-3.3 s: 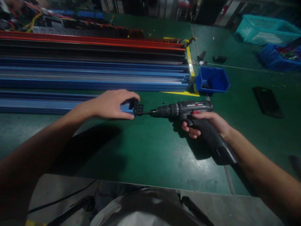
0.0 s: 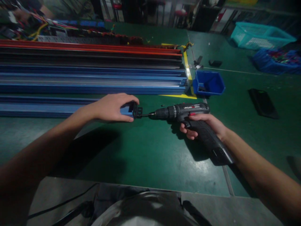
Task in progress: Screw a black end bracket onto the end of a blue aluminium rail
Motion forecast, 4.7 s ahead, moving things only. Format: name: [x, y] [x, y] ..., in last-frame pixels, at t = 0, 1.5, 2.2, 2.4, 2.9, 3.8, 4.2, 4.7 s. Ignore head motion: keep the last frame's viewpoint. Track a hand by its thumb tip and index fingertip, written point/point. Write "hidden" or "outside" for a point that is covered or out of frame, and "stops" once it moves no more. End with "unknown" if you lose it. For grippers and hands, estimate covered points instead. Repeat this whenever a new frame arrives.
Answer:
right hand: [188, 118]/[182, 123] [190, 117]/[182, 128] [191, 121]/[183, 130] [190, 122]/[184, 129] stops

